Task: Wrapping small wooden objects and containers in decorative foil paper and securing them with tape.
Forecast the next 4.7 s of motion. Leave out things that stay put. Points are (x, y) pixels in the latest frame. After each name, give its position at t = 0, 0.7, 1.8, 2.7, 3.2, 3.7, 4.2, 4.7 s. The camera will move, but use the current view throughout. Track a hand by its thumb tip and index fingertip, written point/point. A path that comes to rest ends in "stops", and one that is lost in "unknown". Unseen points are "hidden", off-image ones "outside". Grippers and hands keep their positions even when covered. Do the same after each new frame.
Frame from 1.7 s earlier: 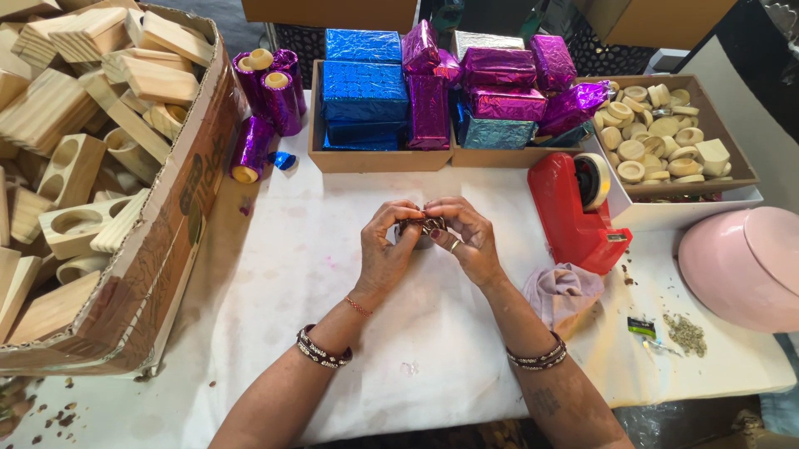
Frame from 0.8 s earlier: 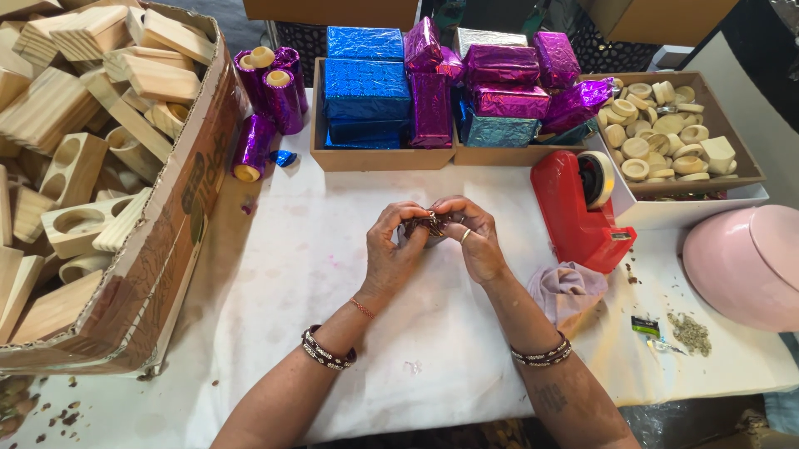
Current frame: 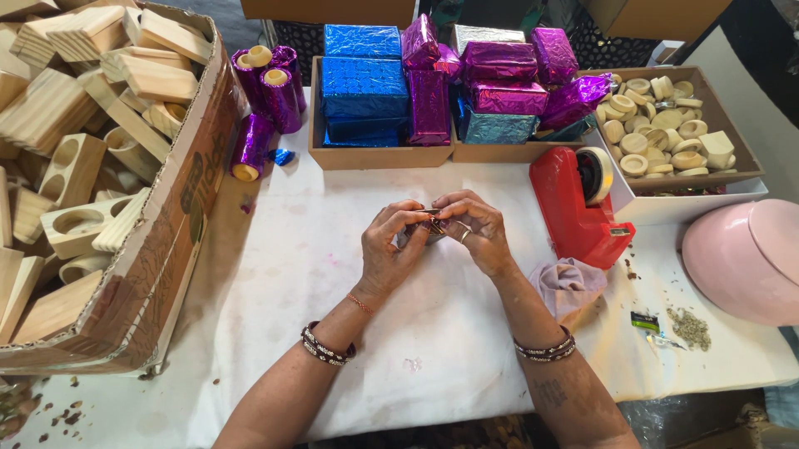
left hand: (424, 225)/(424, 216) (431, 228)/(424, 210) (425, 224)/(416, 200) (425, 221)/(422, 208) (423, 222)/(422, 209) (419, 221)/(416, 210) stops
right hand: (443, 225)/(441, 218) (442, 225)/(437, 211) (441, 220)/(434, 209) (438, 220)/(434, 204) (464, 213)/(464, 207) (608, 220)/(607, 215) (608, 214)/(611, 222) (612, 214)/(606, 216)

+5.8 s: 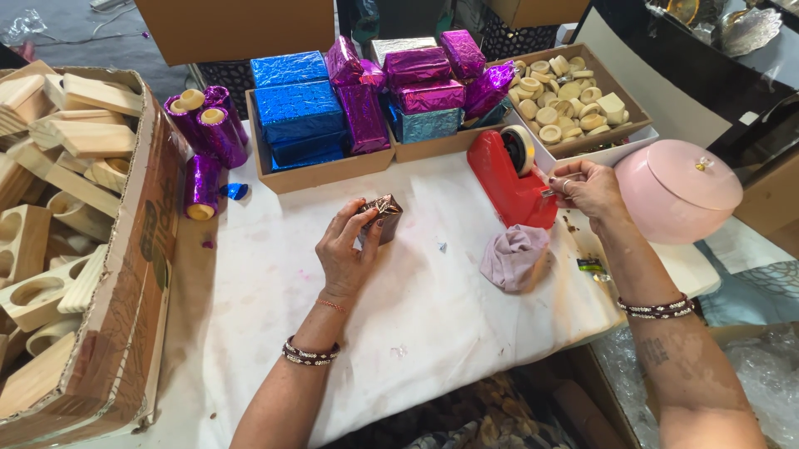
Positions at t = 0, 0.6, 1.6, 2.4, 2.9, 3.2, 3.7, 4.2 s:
bronze foil-wrapped block: (385, 216) (385, 217) (384, 216) (383, 216) (383, 217) (396, 221) (405, 225) (402, 219)
left hand: (377, 220)/(372, 210) (377, 221)/(372, 210) (378, 222)/(372, 211) (379, 222)/(373, 211) (379, 223)/(374, 212) (395, 233)/(392, 223) (408, 242)/(403, 230) (400, 236)/(395, 226)
right hand: (553, 180)/(556, 174) (555, 188)/(558, 185) (562, 193)/(556, 202) (555, 198)/(552, 205) (556, 206)/(554, 212) (487, 210)/(481, 217) (418, 223)/(422, 235) (413, 221)/(422, 236)

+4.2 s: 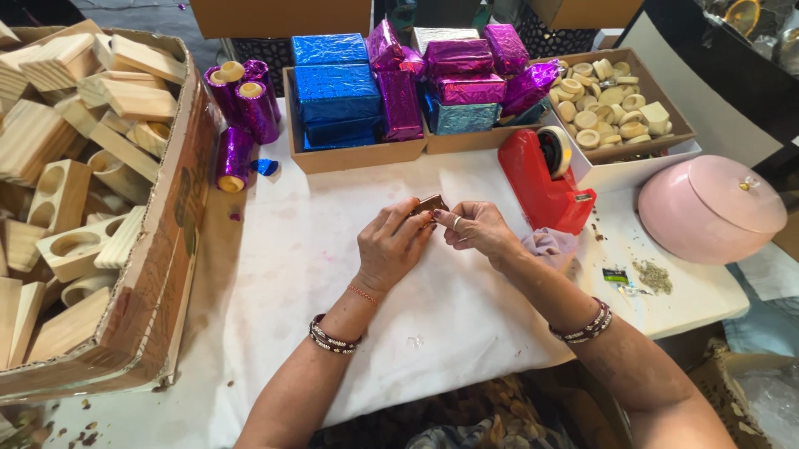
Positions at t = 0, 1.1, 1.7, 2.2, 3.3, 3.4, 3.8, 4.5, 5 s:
bronze foil-wrapped block: (429, 208) (405, 201) (393, 197) (370, 188) (407, 180) (412, 180) (404, 186) (424, 146) (416, 76)
left hand: (428, 224)/(424, 214) (409, 211)/(391, 183) (400, 206)/(371, 176) (368, 189)/(346, 177) (361, 187)/(368, 179) (358, 187)/(365, 181) (384, 197)/(373, 178) (381, 193)/(362, 173) (386, 197)/(369, 175)
right hand: (440, 212)/(447, 227) (430, 183)/(424, 203) (419, 198)/(413, 186) (412, 207)/(411, 180) (433, 178)/(424, 176) (437, 175)/(425, 176) (433, 181)/(422, 180) (434, 163)/(450, 133) (406, 110)/(421, 85)

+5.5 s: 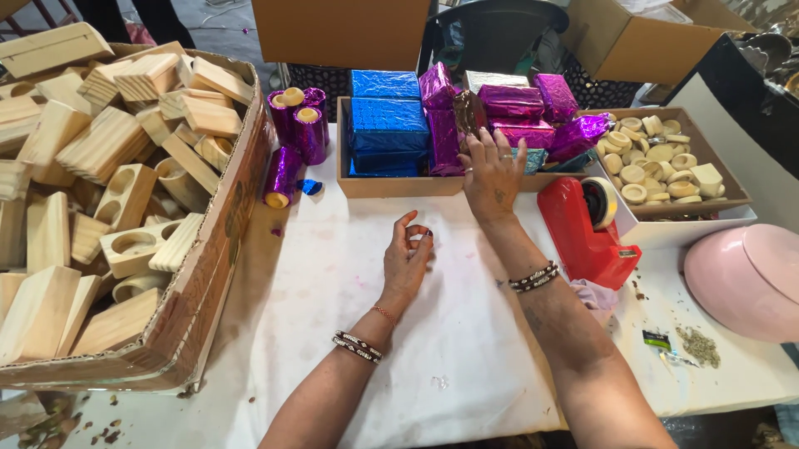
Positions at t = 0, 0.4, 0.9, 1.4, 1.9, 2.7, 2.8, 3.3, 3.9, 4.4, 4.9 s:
pale pink cloth: (593, 297) (593, 297) (567, 317) (524, 282) (447, 258) (445, 280) (446, 281) (452, 280) (457, 276) (466, 278) (501, 231)
wooden block with round holes: (185, 152) (185, 152) (185, 152) (185, 152) (185, 152) (185, 152) (185, 152) (171, 152) (180, 138) (269, 121) (451, 222)
left hand: (430, 237)/(417, 213) (431, 240)/(417, 214) (432, 241)/(421, 217) (434, 241)/(428, 221) (417, 237)/(408, 214) (380, 203)/(383, 185) (327, 164)/(325, 147) (187, 128)/(169, 128) (194, 157)/(155, 135) (285, 150)/(220, 120) (449, 244)/(422, 200)
right hand: (462, 155)/(470, 134) (458, 165)/(472, 135) (550, 321)/(557, 296) (505, 279)/(502, 264) (427, 270)/(429, 223) (433, 271)/(425, 245) (434, 271)/(426, 246) (436, 272)/(429, 245) (436, 270)/(429, 245) (439, 266)/(432, 243) (473, 228)/(474, 208)

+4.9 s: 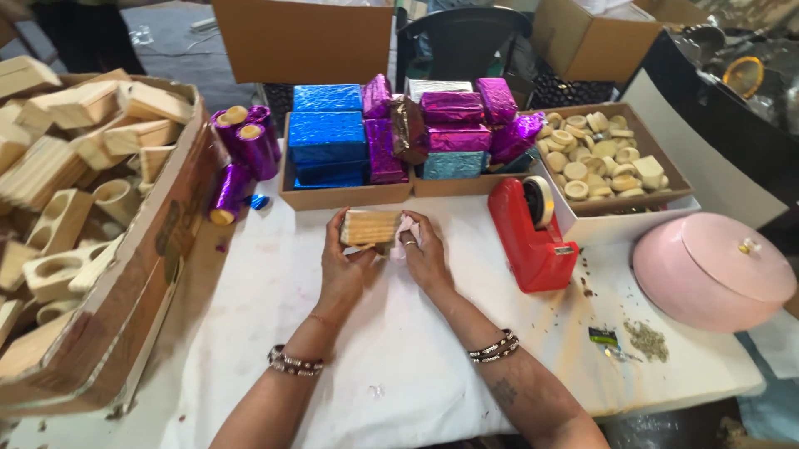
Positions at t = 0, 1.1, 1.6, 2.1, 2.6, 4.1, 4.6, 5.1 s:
pale pink cloth: (406, 234) (431, 230) (411, 234) (384, 254) (435, 224) (417, 218) (430, 226) (418, 227)
wooden block with round holes: (371, 228) (400, 253) (397, 261) (421, 258) (413, 258) (402, 254) stops
left hand: (374, 250)/(346, 209) (399, 268)/(381, 227) (392, 258)/(379, 231) (402, 285)/(388, 248) (408, 284)/(390, 246) (404, 277)/(387, 253) (404, 277)/(386, 252) (393, 258)/(388, 251)
right hand: (405, 234)/(406, 214) (431, 224)/(436, 211) (408, 233)/(409, 227) (385, 254)/(390, 242) (434, 222)/(441, 214) (418, 230)/(423, 221) (432, 228)/(434, 221) (420, 229)/(423, 225)

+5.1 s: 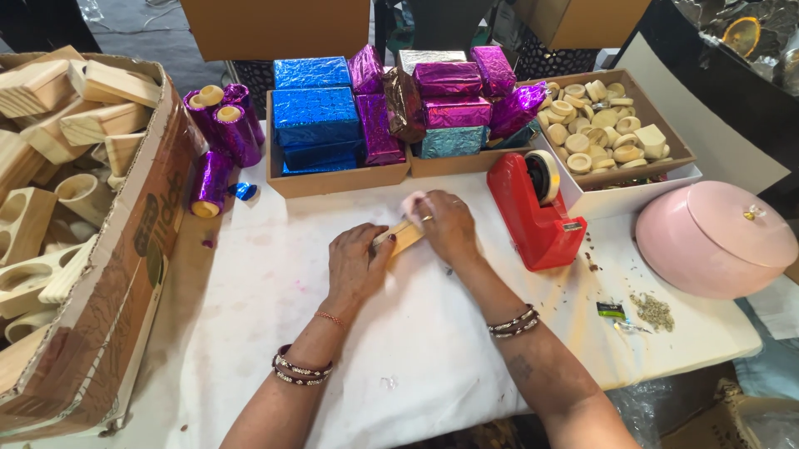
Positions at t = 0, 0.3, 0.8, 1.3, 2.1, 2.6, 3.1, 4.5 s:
pale pink cloth: (416, 206) (417, 197) (427, 204) (394, 223) (420, 206) (387, 231) (388, 215) (372, 239)
wooden block with round holes: (399, 237) (402, 236) (409, 237) (393, 243) (403, 235) (394, 242) (392, 243) (379, 244)
left hand: (393, 241)/(386, 233) (407, 257)/(391, 232) (407, 262)/(392, 223) (402, 266)/(365, 197) (400, 260)/(378, 204) (399, 262)/(363, 203) (401, 266)/(377, 218) (383, 253)/(351, 195)
right hand: (417, 208)/(420, 204) (425, 205)/(429, 197) (430, 204)/(431, 203) (397, 227)/(397, 212) (424, 207)/(428, 202) (393, 233)/(394, 216) (402, 220)/(407, 207) (378, 233)/(379, 220)

